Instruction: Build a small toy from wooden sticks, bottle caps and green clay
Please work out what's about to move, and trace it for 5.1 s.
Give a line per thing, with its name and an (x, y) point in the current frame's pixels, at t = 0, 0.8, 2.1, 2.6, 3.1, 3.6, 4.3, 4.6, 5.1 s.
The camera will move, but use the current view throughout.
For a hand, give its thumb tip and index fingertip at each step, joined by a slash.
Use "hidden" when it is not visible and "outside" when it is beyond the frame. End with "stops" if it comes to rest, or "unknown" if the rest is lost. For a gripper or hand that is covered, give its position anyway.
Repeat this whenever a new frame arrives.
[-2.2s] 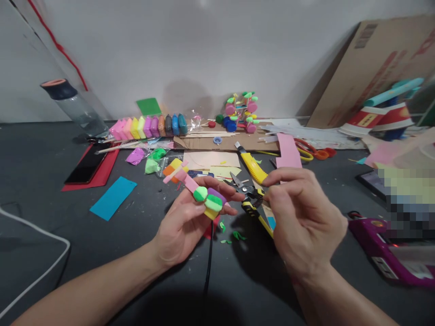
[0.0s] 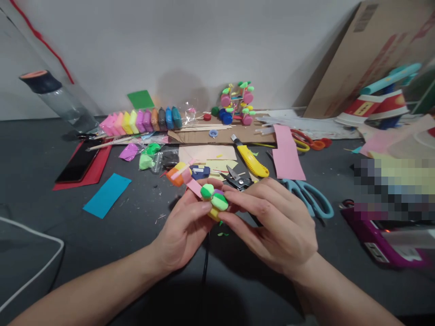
toy bike of sticks, bottle caps and green clay: (200, 190) (200, 191) (200, 192) (200, 192) (201, 192) (204, 193) (197, 186) (199, 182) (191, 191)
left hand: (215, 199)/(220, 185) (218, 202)/(226, 186) (221, 205)/(227, 192) (215, 203)/(224, 187) (217, 203)/(227, 190) (217, 202)/(227, 191) (213, 195)/(218, 176) (211, 192)/(210, 176) (213, 203)/(210, 177)
right hand: (221, 208)/(223, 199) (219, 209)/(221, 202) (227, 212)/(217, 209) (223, 213)/(224, 199) (222, 213)/(223, 200) (231, 208)/(225, 205) (216, 201)/(217, 185) (223, 193)/(220, 184) (216, 198)/(212, 189)

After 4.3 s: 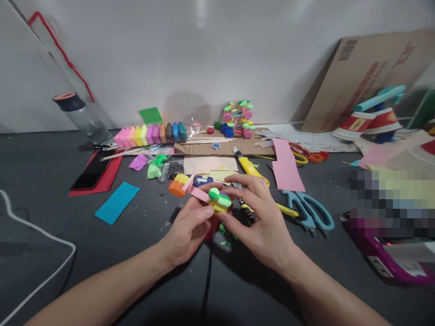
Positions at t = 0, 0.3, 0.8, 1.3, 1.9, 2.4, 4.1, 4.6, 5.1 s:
toy bike of sticks, bottle caps and green clay: (202, 195) (204, 192) (196, 199) (192, 217) (190, 211) (185, 201) (181, 207) stops
yellow utility knife: (250, 169) (250, 169) (250, 169) (250, 169) (250, 169) (250, 169) hidden hidden (246, 194)
left hand: (216, 204)/(221, 187) (214, 201)/(214, 186) (216, 210)/(213, 187) (218, 233)/(219, 195) (221, 227)/(220, 195) (214, 209)/(212, 189) (212, 222)/(211, 189) (210, 218)/(209, 187) (208, 218)/(207, 187)
right hand: (219, 209)/(219, 195) (225, 202)/(222, 194) (219, 206)/(215, 198) (216, 208)/(202, 208) (214, 204)/(204, 214) (246, 177)/(241, 180) unknown

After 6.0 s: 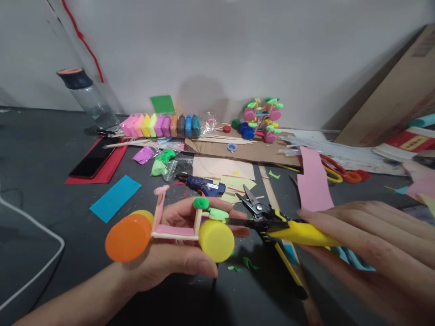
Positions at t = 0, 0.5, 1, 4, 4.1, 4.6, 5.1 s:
toy bike of sticks, bottle caps and green clay: (175, 230) (178, 234) (177, 233) (180, 223) (184, 222) (197, 245) (216, 225)
yellow utility knife: (289, 230) (294, 235) (306, 237) (313, 211) (297, 224) (267, 236) (276, 246)
left hand: (219, 278)/(229, 206) (222, 287)/(232, 210) (221, 286)/(232, 212) (226, 253)/(216, 206) (229, 252)/(220, 205) (240, 281)/(232, 200) (239, 267)/(242, 213)
right hand: (305, 232)/(295, 222) (318, 237)/(300, 224) (316, 239)/(306, 221) (288, 244)/(286, 223) (270, 254)/(264, 228) (241, 271)/(232, 229) (237, 254)/(257, 235)

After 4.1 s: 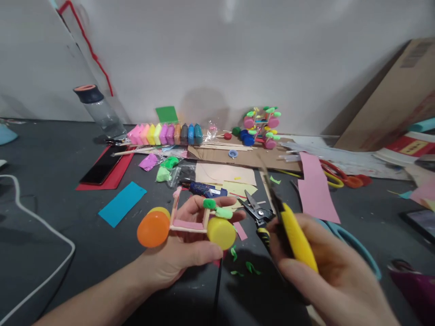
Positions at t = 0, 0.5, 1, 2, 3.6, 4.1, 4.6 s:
toy bike of sticks, bottle caps and green clay: (188, 225) (200, 246) (218, 228) (217, 220) (197, 204) (197, 204) (211, 207)
yellow utility knife: (291, 226) (268, 241) (277, 251) (261, 252) hidden hidden (285, 225)
left hand: (229, 252)/(221, 209) (240, 279)/(232, 205) (238, 266)/(242, 217) (237, 249)/(245, 225) (222, 229)/(220, 202) (221, 229)/(220, 199) (231, 236)/(227, 214)
right hand: (267, 255)/(262, 231) (240, 269)/(233, 232) (237, 256)/(256, 237) (242, 258)/(255, 233) unknown

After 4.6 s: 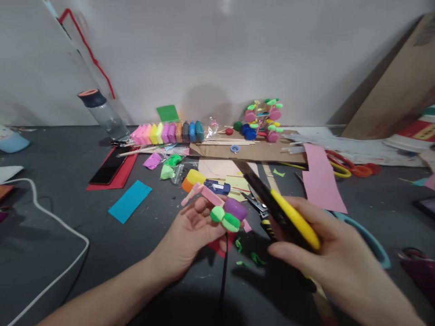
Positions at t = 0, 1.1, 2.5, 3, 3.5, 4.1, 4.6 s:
toy bike of sticks, bottle caps and green clay: (213, 199) (195, 201) (193, 204) (209, 214) (208, 218) (214, 224) (215, 225)
yellow utility knife: (285, 213) (285, 237) (285, 227) (296, 176) (315, 201) stops
left hand: (233, 225)/(229, 206) (224, 227)/(216, 195) (224, 228)/(221, 198) (239, 248)/(238, 215) (242, 257)/(239, 216) (243, 255)/(241, 219) (248, 261)/(244, 222)
right hand: (258, 235)/(263, 203) (268, 246)/(259, 238) (269, 236)/(263, 232) (292, 183)/(296, 180) (264, 230)/(261, 205) (245, 246)/(241, 238) (245, 247)/(241, 240)

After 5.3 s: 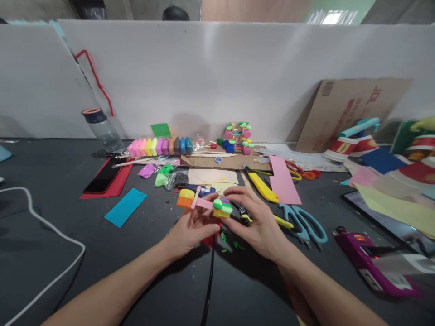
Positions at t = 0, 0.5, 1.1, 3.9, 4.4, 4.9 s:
toy bike of sticks, bottle caps and green clay: (204, 203) (214, 194) (204, 182) (211, 173) stops
left hand: (223, 226)/(221, 199) (203, 201)/(199, 183) (194, 187)/(193, 178) (173, 178)/(172, 160) (179, 143)/(185, 141) (173, 185)/(177, 185)
right hand: (223, 215)/(222, 203) (230, 203)/(230, 193) (240, 190)/(240, 184) (268, 181)/(261, 182) (235, 238)/(240, 240) (231, 242)/(232, 248)

